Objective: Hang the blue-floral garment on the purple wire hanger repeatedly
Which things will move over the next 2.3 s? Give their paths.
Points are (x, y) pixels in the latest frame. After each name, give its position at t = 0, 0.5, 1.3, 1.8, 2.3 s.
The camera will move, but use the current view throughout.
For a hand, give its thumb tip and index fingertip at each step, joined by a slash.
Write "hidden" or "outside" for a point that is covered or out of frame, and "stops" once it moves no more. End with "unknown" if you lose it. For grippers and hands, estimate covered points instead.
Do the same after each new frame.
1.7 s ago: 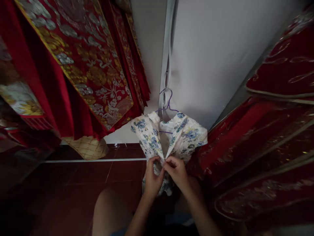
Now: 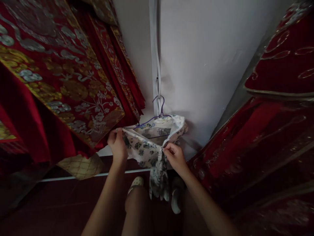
blue-floral garment: (155, 147) (165, 164) (168, 197) (146, 178) (148, 167)
purple wire hanger: (160, 123) (158, 125) (161, 122) (162, 125) (167, 126)
left hand: (120, 130)/(121, 133) (140, 154)/(140, 157) (161, 184)/(162, 190) (127, 161)/(127, 157) (130, 148)/(128, 151)
right hand: (164, 150)/(166, 155) (176, 161)/(177, 166) (172, 187)/(159, 180) (163, 138)/(163, 140) (168, 141)/(171, 147)

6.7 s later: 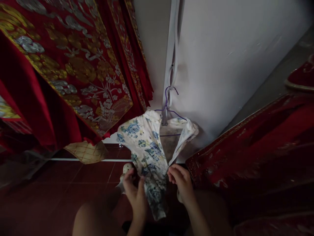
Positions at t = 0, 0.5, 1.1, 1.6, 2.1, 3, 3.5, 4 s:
blue-floral garment: (153, 151) (167, 144) (165, 151) (158, 144) (165, 156) (171, 184) (152, 165) (155, 159)
purple wire hanger: (165, 119) (168, 119) (167, 117) (164, 117) (159, 117) (167, 119) (167, 119) (170, 121)
right hand: (169, 167)/(168, 176) (169, 145)/(167, 151) (171, 126)/(169, 131) (164, 139)/(163, 144) (174, 154)/(173, 161) (178, 164)/(175, 161) (168, 131)/(168, 136) (173, 134)/(174, 139)

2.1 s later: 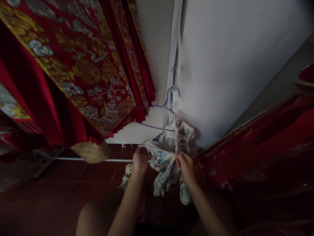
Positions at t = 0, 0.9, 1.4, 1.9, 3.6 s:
blue-floral garment: (168, 156) (175, 185) (155, 165) (158, 159) (170, 153)
purple wire hanger: (162, 117) (170, 119) (170, 119) (173, 121) (170, 117)
left hand: (142, 144)/(142, 146) (164, 177)/(161, 182) (134, 138)/(133, 137) (140, 132)/(138, 138) (131, 131)/(131, 128)
right hand: (177, 155)/(177, 161) (182, 164)/(179, 161) (171, 131)/(172, 137) (176, 134)/(177, 139) (207, 127)/(198, 134)

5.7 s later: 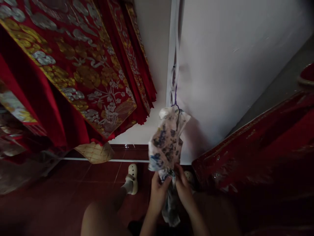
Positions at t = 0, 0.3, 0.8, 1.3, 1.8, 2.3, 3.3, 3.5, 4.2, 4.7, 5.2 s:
blue-floral garment: (168, 147) (160, 143) (159, 149) (173, 149) (175, 148) (168, 141) (178, 202) (181, 206) (151, 168) (156, 158) (165, 150)
purple wire hanger: (175, 111) (174, 111) (172, 117) (178, 111) (178, 113) (176, 116) (173, 120) (173, 120) (173, 120) (182, 119) (175, 115)
left hand: (168, 175)/(166, 171) (163, 173)/(165, 175) (151, 177)/(145, 171) (175, 176)/(176, 179) (167, 141)/(169, 131) (134, 112)/(137, 115) (179, 165)/(181, 163) (170, 179)/(177, 183) (134, 149)/(131, 155) (141, 132)/(140, 136) (153, 118)/(148, 115)
right hand: (173, 171)/(173, 165) (172, 164)/(172, 169) (170, 165)/(171, 176) (176, 136)/(176, 141) (178, 131)/(177, 136) (174, 143)/(177, 150) unknown

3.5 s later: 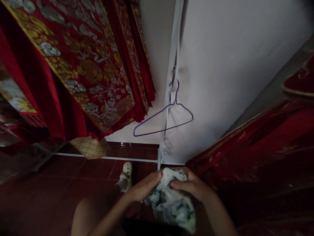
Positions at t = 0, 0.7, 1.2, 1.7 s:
blue-floral garment: (173, 200) (146, 164) (152, 155) (161, 147)
purple wire hanger: (170, 117) (170, 117) (179, 117) (172, 114)
left hand: (164, 175)/(170, 179) (131, 145)/(128, 150) (139, 129)/(137, 132) (151, 115)/(146, 113)
right hand: (172, 184)/(169, 174) (171, 131)/(169, 133) (173, 136)/(170, 138) (184, 139)/(200, 122)

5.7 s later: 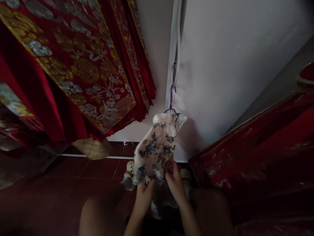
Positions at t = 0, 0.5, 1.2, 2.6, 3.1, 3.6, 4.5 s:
blue-floral garment: (157, 149) (154, 151) (170, 151) (169, 152) (179, 182) (176, 193) (161, 160)
purple wire hanger: (170, 115) (167, 120) (165, 119) (165, 122) (165, 118) (165, 118) (168, 122)
left hand: (157, 178)/(153, 176) (142, 166)/(139, 164) (169, 177)/(171, 182) (141, 151)/(143, 151) (176, 165)/(177, 172) (158, 196)/(162, 194) (136, 141)/(139, 140)
right hand: (165, 166)/(166, 162) (172, 167)/(172, 175) (170, 137)/(169, 141) (183, 156)/(183, 160) (192, 175)/(190, 176) (170, 171)/(169, 170) (180, 133)/(183, 140)

